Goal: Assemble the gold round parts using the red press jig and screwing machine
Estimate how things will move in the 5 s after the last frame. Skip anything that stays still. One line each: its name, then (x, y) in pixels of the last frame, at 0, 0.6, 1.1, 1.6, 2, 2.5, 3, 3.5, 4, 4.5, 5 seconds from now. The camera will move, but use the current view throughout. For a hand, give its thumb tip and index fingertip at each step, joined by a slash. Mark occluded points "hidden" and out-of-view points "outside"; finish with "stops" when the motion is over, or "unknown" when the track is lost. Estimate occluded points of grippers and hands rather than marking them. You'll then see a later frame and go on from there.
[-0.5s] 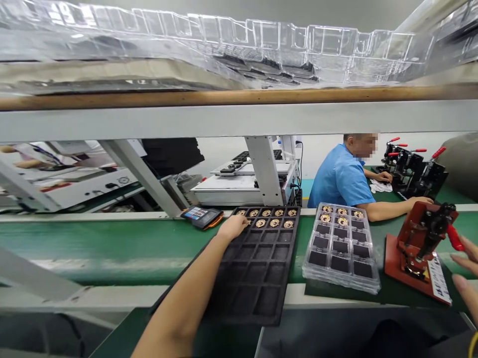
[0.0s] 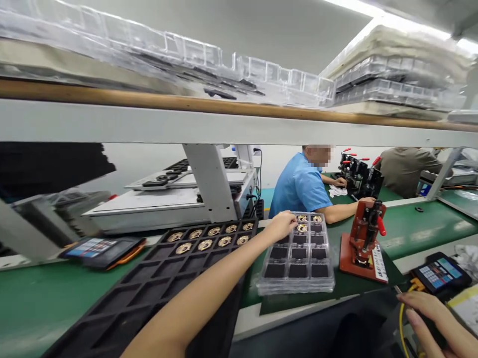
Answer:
gold watch case: (302, 228) (409, 287) outside hidden hidden outside outside outside stops
left hand: (297, 223)/(295, 221) (394, 271)/(403, 281) outside unknown

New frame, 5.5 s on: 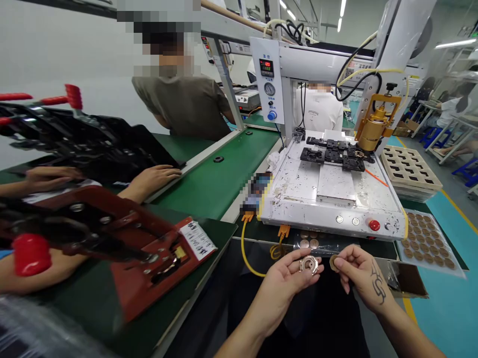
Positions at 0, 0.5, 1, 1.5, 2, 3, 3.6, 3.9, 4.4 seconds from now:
gold watch case: (309, 266) (309, 272) (307, 275) (309, 280) (311, 279) (285, 279) (269, 277) (259, 269) (212, 258)
small brown disc: (335, 264) (329, 274) (320, 274) (310, 281) (311, 279) (286, 278) (272, 273) (263, 265) (216, 255)
red-handled press lever: (31, 255) (31, 255) (31, 255) (31, 255) (31, 255) (31, 255) (31, 256) (30, 257) (21, 275)
left hand: (315, 271)/(311, 251) (304, 271)/(312, 257) (301, 274)/(310, 258) (304, 279)/(314, 260) (310, 283)/(316, 261) (289, 286)/(287, 288) (92, 283)/(114, 281) (40, 240)/outside (35, 286)/(34, 299)
right hand: (335, 258)/(339, 264) (330, 267)/(334, 277) (324, 266)/(330, 278) (314, 273)/(320, 284) (316, 273)/(321, 284) (290, 284)/(290, 267) (276, 282)/(263, 270) (261, 275)/(255, 259) (212, 268)/(209, 255)

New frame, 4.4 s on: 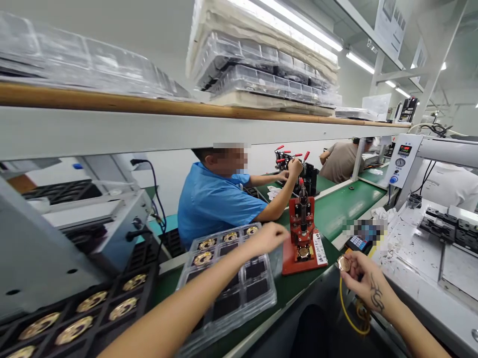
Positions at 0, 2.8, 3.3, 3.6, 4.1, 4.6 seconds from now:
gold watch case: (303, 253) outside outside outside hidden hidden
gold watch case: (344, 265) (305, 254) stops
gold watch case: (203, 258) (203, 258) (203, 261) (241, 243) (433, 306) outside
left hand: (294, 228)/(290, 233) outside (212, 252)/(209, 247) (241, 245)/(238, 248) (432, 310)/(433, 313) outside

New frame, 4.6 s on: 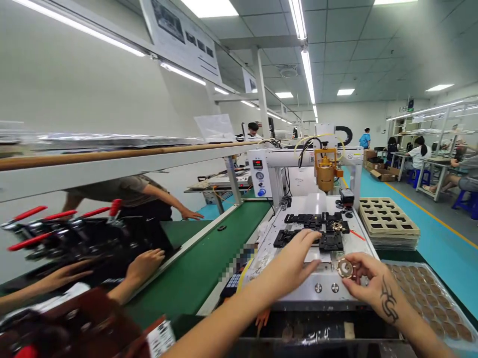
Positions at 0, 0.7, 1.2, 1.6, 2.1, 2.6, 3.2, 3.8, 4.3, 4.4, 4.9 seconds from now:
gold watch case: (338, 226) (328, 221) (318, 216) (291, 243) (271, 295) (298, 356) outside (302, 344) (285, 351) (282, 353) outside
gold watch case: (345, 268) (381, 238) (338, 224) (336, 225) (327, 219) stops
small brown disc: hidden hidden hidden hidden hidden hidden hidden (338, 346) (317, 347) (311, 349) outside
left hand: (318, 259)/(325, 239) (344, 223)/(341, 220) (324, 223)/(325, 218) (293, 253)/(297, 245) (277, 306)/(282, 288) outside/(307, 348) outside (304, 355)/(306, 345) outside/(294, 334) (282, 352)/(292, 333) outside/(284, 340)
right hand: (343, 283)/(341, 263) (378, 245)/(377, 234) (335, 224)/(338, 223) (335, 226)/(337, 225) (366, 253)/(369, 254) (315, 335)/(304, 334) (308, 345)/(301, 343) (337, 349)/(337, 350) (315, 339)/(322, 345) (310, 340)/(317, 348) (305, 351)/outside

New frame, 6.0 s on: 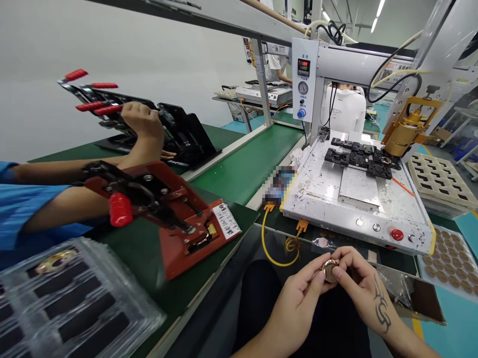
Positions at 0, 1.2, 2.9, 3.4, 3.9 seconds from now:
gold watch case: (330, 271) (299, 279) (195, 237) (161, 255) (101, 288)
gold watch case: (199, 240) (199, 240) (174, 249) outside outside
small brown disc: hidden hidden hidden (3, 335) outside
small brown disc: (331, 272) (300, 277) (219, 226) hidden hidden
left hand: (328, 273)/(335, 253) (303, 276)/(301, 280) (193, 253)/(192, 247) (8, 349)/(40, 316) outside
right hand: (335, 267)/(341, 279) (304, 293)/(288, 269) (217, 235)/(213, 230) unknown

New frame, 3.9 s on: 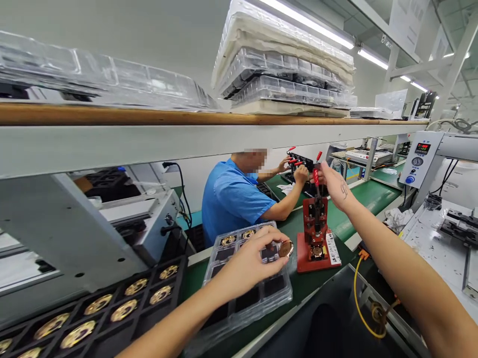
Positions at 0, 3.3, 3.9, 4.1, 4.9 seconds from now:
gold watch case: hidden (354, 265) outside outside outside
left hand: (284, 257)/(289, 246) (348, 259)/(353, 265) outside outside outside

